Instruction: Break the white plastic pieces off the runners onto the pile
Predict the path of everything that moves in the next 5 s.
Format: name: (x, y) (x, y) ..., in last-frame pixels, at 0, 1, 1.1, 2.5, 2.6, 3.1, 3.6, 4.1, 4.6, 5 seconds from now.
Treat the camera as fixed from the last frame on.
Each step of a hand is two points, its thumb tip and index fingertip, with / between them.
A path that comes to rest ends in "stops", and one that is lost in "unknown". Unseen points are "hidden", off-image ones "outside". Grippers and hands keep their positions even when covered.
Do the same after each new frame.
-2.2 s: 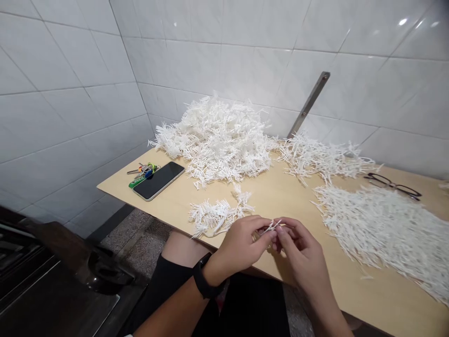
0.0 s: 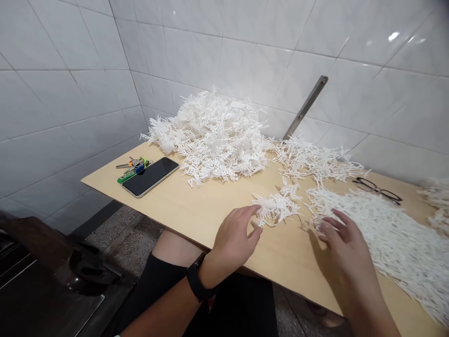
small tangled bunch of white plastic runners: (276, 206) (284, 220) (286, 225) (266, 214) (266, 214) (264, 217) (257, 211) (264, 222) (267, 236) (280, 242)
left hand: (263, 227)/(265, 207) (284, 247)/(281, 240) (291, 252)/(281, 242) (268, 222)/(275, 224) (266, 218)/(275, 228) (259, 212)/(268, 234) (244, 200)/(255, 213) (254, 211)/(260, 211) (257, 226)/(268, 231) (268, 229)/(280, 218)
right hand: (326, 221)/(333, 214) (287, 243)/(282, 242) (286, 247)/(280, 239) (259, 226)/(258, 251) (258, 227)/(259, 253) (255, 235)/(260, 259) (296, 249)/(293, 266) (347, 231)/(337, 209) (327, 241)/(318, 263) (312, 240)/(269, 249)

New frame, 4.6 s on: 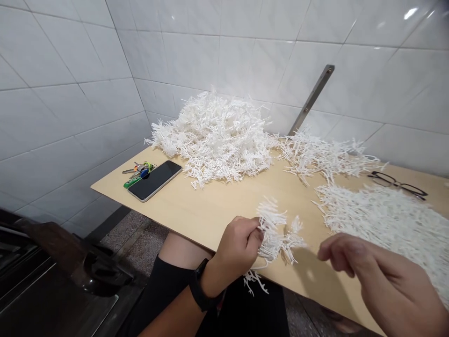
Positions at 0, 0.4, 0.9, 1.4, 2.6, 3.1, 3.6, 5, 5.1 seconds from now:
small tangled bunch of white plastic runners: (274, 238) (287, 245) (273, 237) (250, 218) (236, 187) (249, 202) (256, 208) (246, 207) (249, 208)
left hand: (262, 227)/(274, 233) (273, 231)/(286, 219) (255, 232)/(273, 221) (270, 253)/(267, 237) (237, 164)/(240, 174) (256, 197)/(264, 200) (266, 213)/(274, 213) (265, 213)/(274, 223) (268, 217)/(276, 230)
right hand: (338, 243)/(330, 268) (321, 243)/(276, 252) (272, 238)/(267, 247) (265, 245)/(269, 267) (262, 265)/(266, 295) (324, 218)/(324, 200) (259, 226)/(254, 234) (276, 230)/(271, 223) (262, 231)/(256, 229)

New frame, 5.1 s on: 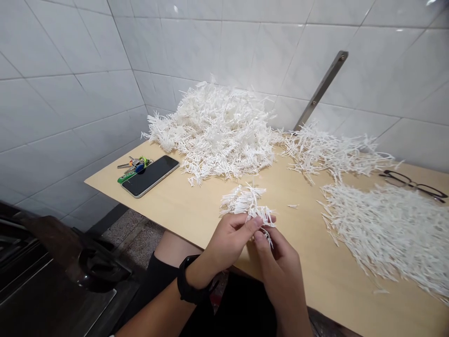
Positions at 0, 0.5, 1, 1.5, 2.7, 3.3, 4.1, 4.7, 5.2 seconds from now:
small tangled bunch of white plastic runners: (247, 207) (245, 202) (244, 205) (246, 204) (250, 205) (246, 207) (245, 202) (258, 219) (270, 218)
left hand: (268, 217)/(276, 231) (248, 202)/(256, 215) (255, 208)/(267, 216) (259, 212)/(268, 225) (263, 213)/(274, 227) (258, 211)/(265, 234) (257, 210)/(259, 235) (281, 260)/(263, 264) (271, 231)/(262, 251)
right hand: (261, 232)/(254, 229) (256, 239)/(262, 262) (315, 234)/(309, 222) (256, 240)/(261, 266) (257, 244)/(254, 264) (257, 252)/(267, 281) (305, 248)/(300, 234) (274, 234)/(270, 241) (281, 238)/(276, 243)

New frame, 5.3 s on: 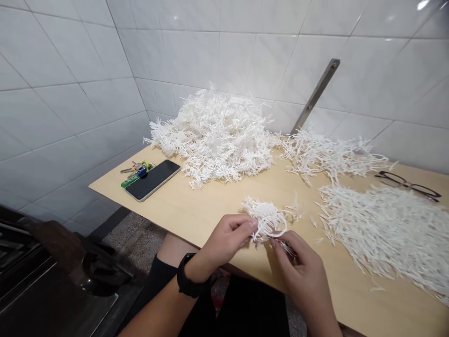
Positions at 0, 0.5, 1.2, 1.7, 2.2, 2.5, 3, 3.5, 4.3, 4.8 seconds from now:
small tangled bunch of white plastic runners: (267, 220) (273, 226) (280, 224) (285, 230) (285, 232) (271, 220) (268, 214) (270, 222) (270, 216) (263, 209)
left hand: (263, 221)/(256, 243) (274, 232)/(280, 236) (274, 233)/(285, 227) (279, 238)/(293, 236) (275, 231)/(281, 242) (256, 210)/(263, 223) (264, 217)/(272, 232) (257, 212)/(265, 219) (267, 225)/(281, 231) (259, 217)/(271, 217)
right hand: (276, 240)/(273, 247) (278, 240)/(278, 249) (271, 243)/(267, 237) (270, 245)/(265, 244) (269, 248)/(263, 251) (279, 245)/(275, 255) (285, 238)/(276, 241) (259, 242)/(262, 264) (259, 234)/(260, 249) (256, 238)/(264, 258)

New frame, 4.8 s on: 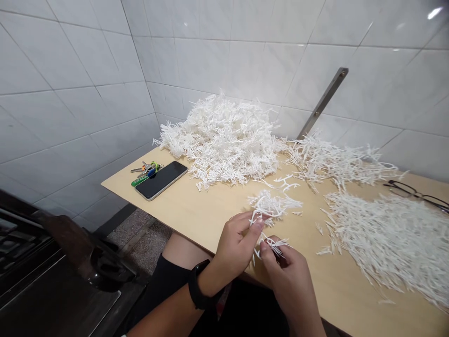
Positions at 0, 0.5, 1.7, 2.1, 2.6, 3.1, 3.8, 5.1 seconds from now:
small tangled bunch of white plastic runners: (269, 213) (258, 204) (256, 205) (272, 217) (257, 210) (269, 211) (261, 208) (264, 223)
left hand: (265, 221)/(278, 222) (257, 210)/(268, 212) (252, 208)/(262, 208) (268, 221)/(281, 223) (244, 205)/(255, 209) (267, 220)/(279, 222) (259, 214)/(271, 220) (277, 230)/(273, 227)
right hand: (262, 242)/(270, 262) (306, 248)/(307, 248) (287, 248)/(288, 248) (273, 235)/(272, 242) (258, 252)/(269, 271) (289, 239)/(281, 238) (304, 240)/(308, 226) (278, 236)/(272, 238)

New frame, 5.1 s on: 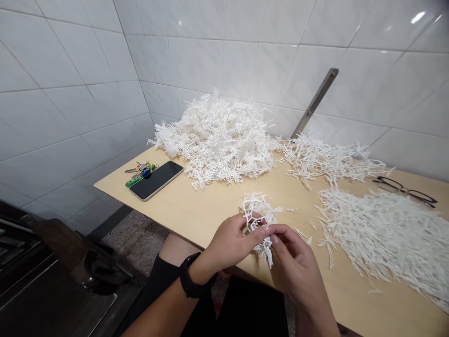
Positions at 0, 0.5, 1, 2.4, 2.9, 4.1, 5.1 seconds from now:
small tangled bunch of white plastic runners: (259, 221) (254, 222) (248, 215) (252, 212) (240, 210) (232, 204) (221, 201)
left hand: (271, 227)/(268, 224) (268, 229)/(266, 222) (259, 219)/(258, 220) (268, 232)/(266, 219) (248, 213)/(246, 209) (246, 209)/(244, 206) (237, 206)/(236, 203)
right hand: (273, 233)/(267, 235) (273, 231)/(274, 222) (261, 239)/(263, 224) (255, 241)/(254, 251) (253, 248)/(264, 268) (265, 248)/(270, 270) (247, 247)/(253, 269)

